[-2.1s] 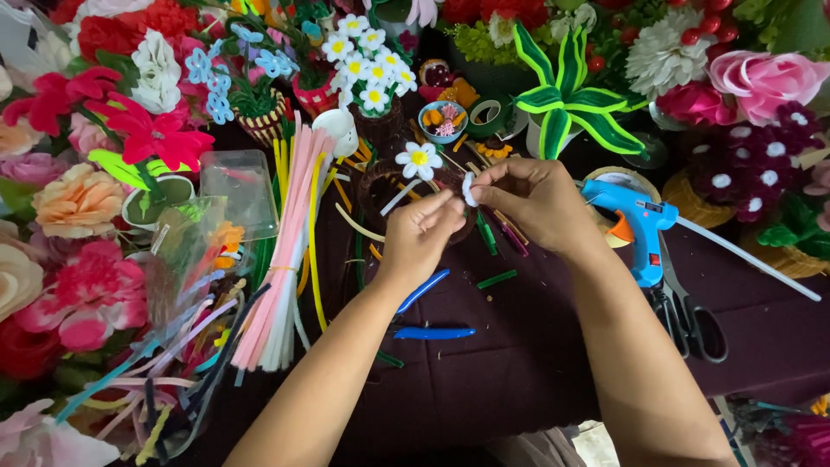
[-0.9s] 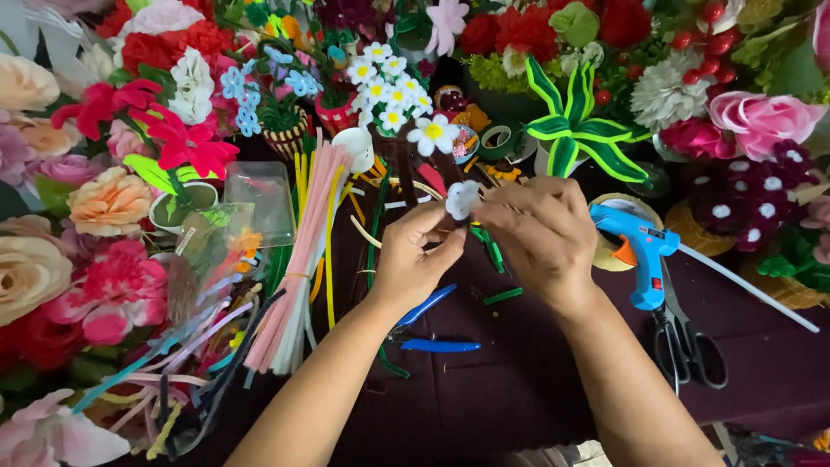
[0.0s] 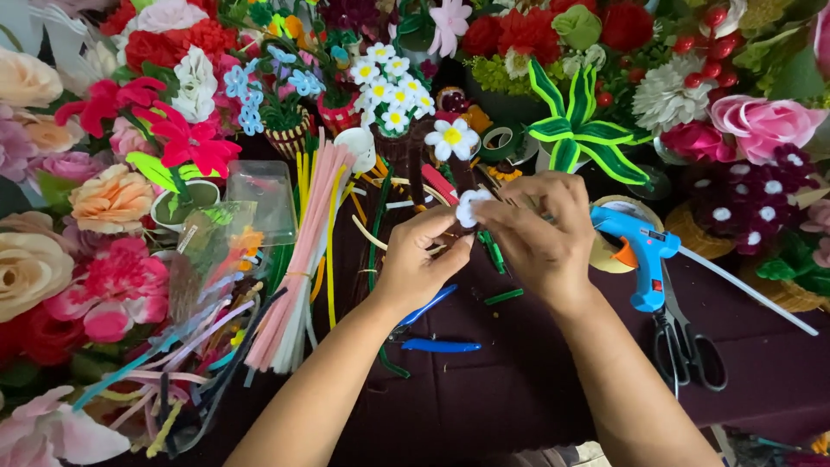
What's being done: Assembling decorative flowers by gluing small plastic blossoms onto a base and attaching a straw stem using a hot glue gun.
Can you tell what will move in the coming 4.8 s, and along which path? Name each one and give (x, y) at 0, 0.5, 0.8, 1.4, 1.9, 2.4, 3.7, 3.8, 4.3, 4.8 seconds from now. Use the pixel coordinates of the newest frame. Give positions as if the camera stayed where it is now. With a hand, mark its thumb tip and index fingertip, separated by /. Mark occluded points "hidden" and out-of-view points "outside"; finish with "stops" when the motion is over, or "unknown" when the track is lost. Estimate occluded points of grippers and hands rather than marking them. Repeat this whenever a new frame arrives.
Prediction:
brown fuzzy headband with white flowers: (449, 184) (451, 186) (449, 185) (431, 168) (418, 154) (424, 153) (376, 166) stops
blue hot glue gun: (643, 245) (643, 245) (643, 245) (643, 245) (636, 244) (635, 248) (467, 233) stops
left hand: (477, 238)/(483, 217) (476, 241)/(483, 221) (472, 236)/(482, 216) (450, 224)/(460, 194) (428, 210)/(441, 171) (431, 208)/(447, 177) (392, 218)/(394, 183) stops
right hand: (482, 205)/(481, 209) (483, 200)/(478, 201) (493, 203)/(486, 205) (602, 206)/(601, 202) (654, 264)/(642, 307) (643, 281)/(622, 264) (459, 263)/(464, 263) (461, 261)/(464, 261) (464, 266)/(469, 255) (462, 259)/(466, 251)

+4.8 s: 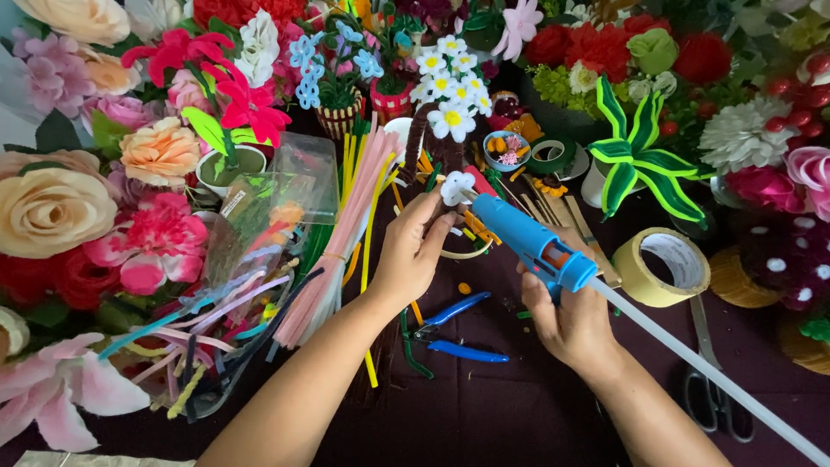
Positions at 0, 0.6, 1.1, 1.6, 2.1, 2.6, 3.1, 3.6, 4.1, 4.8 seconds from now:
blue hot glue gun: (536, 245) (536, 246) (536, 243) (533, 248) (541, 245) (583, 242) (743, 280) (683, 270) stops
right hand: (520, 268)/(522, 260) (518, 272)/(516, 260) (521, 267)/(526, 256) (520, 278)/(525, 267) (526, 266)/(545, 243) (572, 269)/(560, 251) (752, 283)/(723, 324) (692, 266)/(722, 319) (507, 280)/(510, 275) (492, 221)/(487, 213)

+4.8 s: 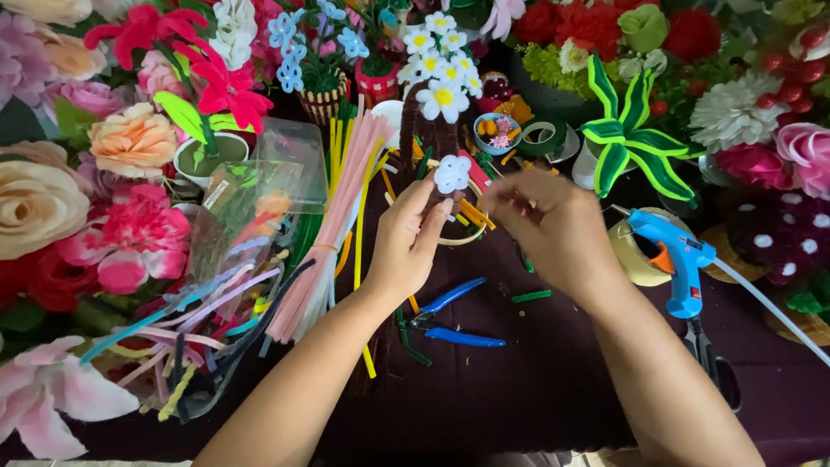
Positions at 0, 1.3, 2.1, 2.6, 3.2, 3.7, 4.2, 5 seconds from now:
brown fuzzy headband with white flowers: (438, 143) (446, 150) (451, 150) (450, 149) (451, 147) (451, 144) (449, 159) (457, 145)
small orange flower center: hidden (460, 182) (464, 181) (465, 181) (466, 179) (462, 173) (409, 169) (394, 134)
left hand: (445, 203)/(451, 166) (455, 207)/(467, 179) (459, 212)/(470, 190) (457, 210)/(468, 190) (458, 209)/(468, 189) (453, 210)/(462, 176) (388, 180)/(407, 210) (398, 171)/(399, 144)
right hand: (489, 206)/(484, 198) (477, 178)/(469, 178) (479, 177)/(474, 177) (493, 172)/(483, 171) (488, 174)/(482, 169) (501, 167)/(492, 172) (494, 166)/(485, 155) (507, 162)/(502, 150)

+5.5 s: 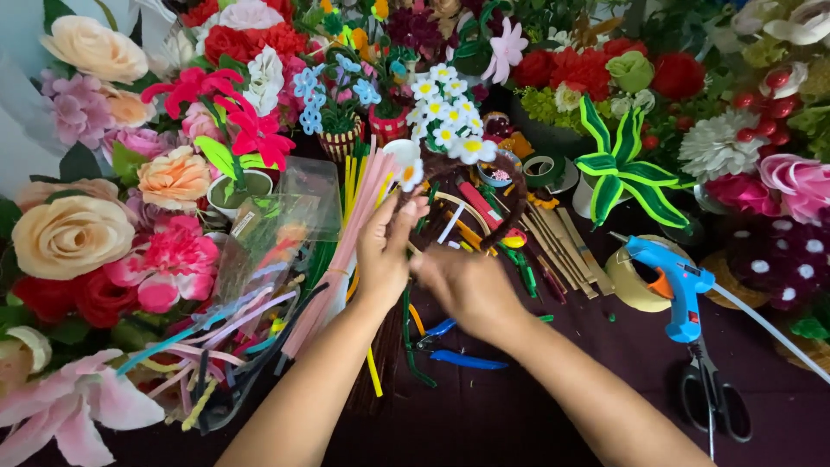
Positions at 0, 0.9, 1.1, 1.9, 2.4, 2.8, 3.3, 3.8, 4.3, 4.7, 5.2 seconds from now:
brown fuzzy headband with white flowers: (467, 182) (460, 185) (461, 186) (452, 193) (450, 232) (443, 227) stops
white pipe cleaner: hidden hidden hidden hidden hidden hidden hidden (347, 326) (370, 385) (577, 393) (390, 316)
left hand: (410, 207)/(412, 185) (394, 200)/(408, 190) (399, 202)/(414, 194) (396, 201)/(409, 192) (348, 182)/(373, 160) (372, 202)/(390, 191) (388, 235)/(382, 249) (375, 226)/(367, 242) (375, 226)/(370, 249) (382, 232)/(377, 244) (451, 254)/(462, 251)
right hand: (411, 266)/(427, 284) (519, 184)/(511, 173) (519, 183)/(510, 174) (510, 191)/(499, 184) (496, 225)/(501, 221) (389, 312)/(375, 311) (343, 326)/(346, 331) (352, 337)/(349, 336) (393, 457)/(386, 441) (583, 360)/(551, 361) (479, 231)/(478, 232)

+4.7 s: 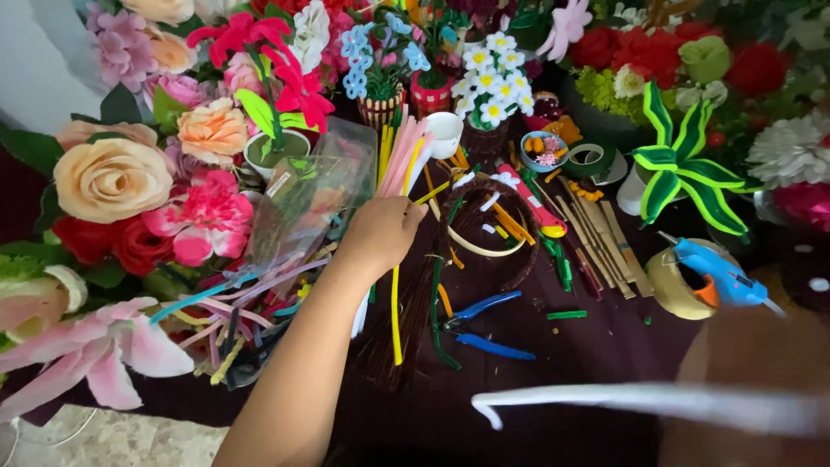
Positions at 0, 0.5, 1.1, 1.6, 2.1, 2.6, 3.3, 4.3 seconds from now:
white pipe cleaner: (635, 400) (423, 295) (399, 314) (400, 311) (500, 245) (514, 238) (537, 302) (548, 330)
left hand: (421, 207)/(413, 220) (495, 238)/(505, 236) (484, 235)/(494, 238) (490, 229)/(496, 240) (491, 243)/(483, 273) (495, 229)/(498, 225) (493, 220)/(503, 206) (504, 238)/(502, 225)
right hand: (647, 366)/(607, 362) (525, 217)/(523, 218) (515, 225)/(511, 227) (536, 225)/(518, 233) (496, 256)/(492, 243) (537, 239)/(518, 257) (504, 240)/(498, 216) (520, 237)/(506, 231)

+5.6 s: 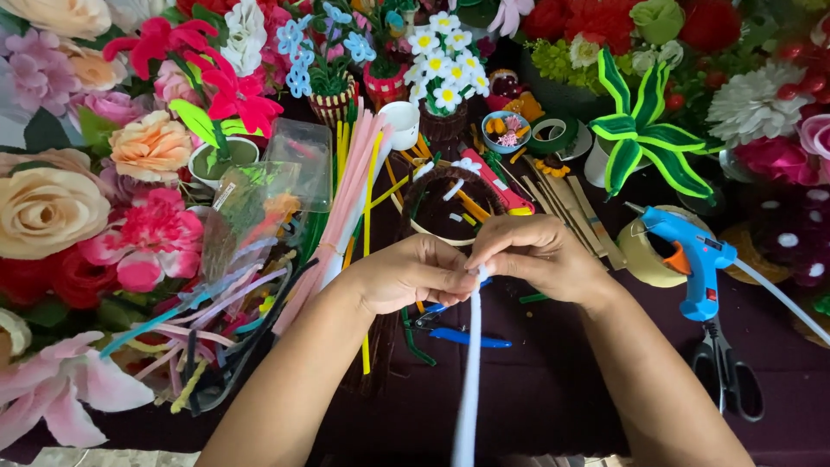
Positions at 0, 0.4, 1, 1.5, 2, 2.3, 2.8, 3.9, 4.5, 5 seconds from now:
white pipe cleaner: (473, 350) (476, 344) (504, 338) (505, 292) (524, 303) (510, 297) (444, 288) (437, 285) (430, 285) (419, 281)
left hand: (474, 282)/(469, 291) (476, 269)/(470, 284) (483, 260)/(483, 265) (463, 221)/(471, 222) (454, 207)/(459, 203) (443, 198)/(448, 196) (454, 209)/(454, 205) (473, 216)/(470, 205) (469, 214)/(469, 203) (460, 216)/(460, 201)
right hand: (477, 267)/(469, 267) (478, 257)/(475, 256) (477, 246)/(475, 249) (465, 223)/(465, 212) (472, 219)/(465, 230) (481, 215)/(460, 210) (453, 228)/(460, 197) (473, 205)/(473, 203) (479, 207)/(477, 212) (480, 213)/(472, 207)

